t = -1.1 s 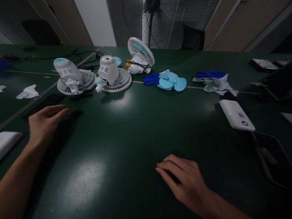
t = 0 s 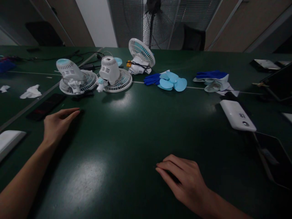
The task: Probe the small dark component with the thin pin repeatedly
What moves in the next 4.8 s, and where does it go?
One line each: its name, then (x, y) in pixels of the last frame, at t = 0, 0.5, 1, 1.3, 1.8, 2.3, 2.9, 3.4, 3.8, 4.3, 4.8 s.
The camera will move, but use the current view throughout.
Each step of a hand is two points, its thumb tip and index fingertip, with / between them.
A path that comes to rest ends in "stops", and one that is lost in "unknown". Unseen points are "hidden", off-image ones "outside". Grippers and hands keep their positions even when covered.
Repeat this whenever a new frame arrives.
thin metal pin: (155, 166) (155, 166) (155, 166) (155, 167) (157, 159) (158, 163) (150, 166) (156, 160) stops
small black plastic housing: (81, 113) (81, 113) (81, 113) (78, 113) (132, 136) (149, 158) (148, 159) (142, 158) (95, 117) (91, 116) (91, 116)
tiny green circuit board: hidden hidden hidden hidden hidden (150, 159) (146, 160) (116, 134) (99, 120) (83, 121) (80, 116)
right hand: (160, 168)/(157, 168) (160, 168)/(157, 169) (160, 168)/(157, 169) (160, 169)/(157, 168) (167, 165)/(158, 160) (166, 165)/(160, 164) (160, 168)/(153, 166) (165, 163)/(158, 161) stops

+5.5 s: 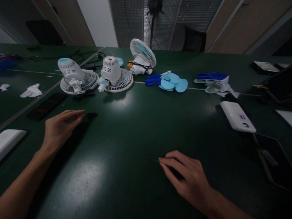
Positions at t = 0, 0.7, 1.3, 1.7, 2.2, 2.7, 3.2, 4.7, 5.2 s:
small black plastic housing: (92, 116) (92, 116) (92, 116) (92, 116) (93, 116) (123, 134) (151, 159) (150, 159) (152, 161)
tiny green circuit board: (85, 113) (91, 114) (92, 114) (91, 114) (91, 113) (122, 133) (153, 159) (151, 159) (148, 159)
left hand: (84, 118)/(84, 111) (90, 117)/(90, 113) (91, 117)/(91, 112) (91, 116)/(90, 115) (91, 122)/(93, 115) (120, 137)/(123, 133) (152, 164)/(156, 160) (152, 165)/(157, 160) (151, 164)/(159, 160)

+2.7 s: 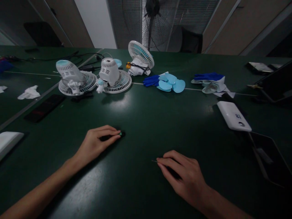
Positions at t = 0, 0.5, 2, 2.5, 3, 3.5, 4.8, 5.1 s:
small black plastic housing: (122, 134) (150, 159) (148, 159) (150, 160) (135, 143) (87, 113) stops
tiny green circuit board: (120, 134) (151, 159) (149, 159) (147, 159) hidden hidden hidden (73, 114)
left hand: (119, 138)/(122, 134) (150, 164)/(154, 159) (150, 165)/(155, 160) (149, 164)/(157, 160) (131, 145)/(137, 141) (85, 117)/(85, 110) (73, 120)/(73, 116) (71, 119)/(69, 116)

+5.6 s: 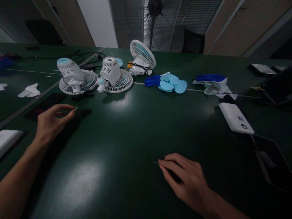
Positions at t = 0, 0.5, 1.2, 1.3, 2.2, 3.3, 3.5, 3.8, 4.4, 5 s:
small black plastic housing: (86, 112) (86, 112) (86, 112) (86, 112) (86, 112) (92, 112) (116, 124) (148, 157) (149, 160) (148, 160)
tiny green circuit board: (76, 108) (85, 108) (88, 109) (88, 109) (87, 109) (91, 110) (115, 123) (150, 158) (150, 160) (139, 190)
left hand: (76, 113)/(74, 109) (85, 113)/(83, 109) (86, 112)/(85, 109) (86, 112)/(84, 110) (86, 113)/(85, 109) (91, 116)/(91, 113) (111, 130)/(114, 125) (148, 161)/(151, 158) (149, 164)/(152, 159) (149, 165)/(153, 159)

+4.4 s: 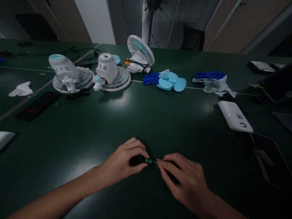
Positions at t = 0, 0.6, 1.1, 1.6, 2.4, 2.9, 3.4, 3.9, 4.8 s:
small black plastic housing: (147, 161) (146, 161) (111, 136) (84, 118) (84, 122) stops
tiny green circuit board: (148, 161) (137, 193) hidden hidden hidden hidden hidden hidden (81, 117)
left hand: (147, 165)/(150, 160) (147, 166)/(151, 160) (120, 182)/(131, 179) (83, 124)/(84, 116) (78, 120)/(81, 115) (73, 116)/(71, 110) (72, 118)/(70, 110) (70, 118)/(70, 111) (80, 122)/(78, 116)

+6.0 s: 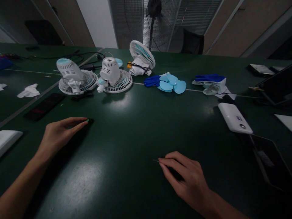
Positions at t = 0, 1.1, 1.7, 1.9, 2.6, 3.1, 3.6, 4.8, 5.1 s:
thin metal pin: (156, 161) (156, 161) (156, 161) (156, 161) (145, 179) (152, 168) stops
small black plastic housing: (90, 122) (148, 156) (149, 159) (149, 159) (151, 161) (148, 155) (87, 112) (81, 110) (81, 110)
tiny green circuit board: (88, 120) (149, 157) (150, 159) (150, 159) (147, 164) (145, 157) (86, 111) (49, 108) (56, 105)
left hand: (87, 124)/(85, 120) (148, 162)/(152, 155) (149, 164)/(152, 158) (149, 164)/(152, 159) (147, 163)/(152, 159) (144, 158)/(150, 153) (87, 117)/(85, 112) (57, 111)/(65, 113) (59, 108)/(67, 105)
right hand: (165, 164)/(159, 162) (164, 165)/(159, 163) (164, 164)/(159, 163) (164, 164)/(158, 163) (157, 178)/(150, 176) (161, 170)/(154, 168) stops

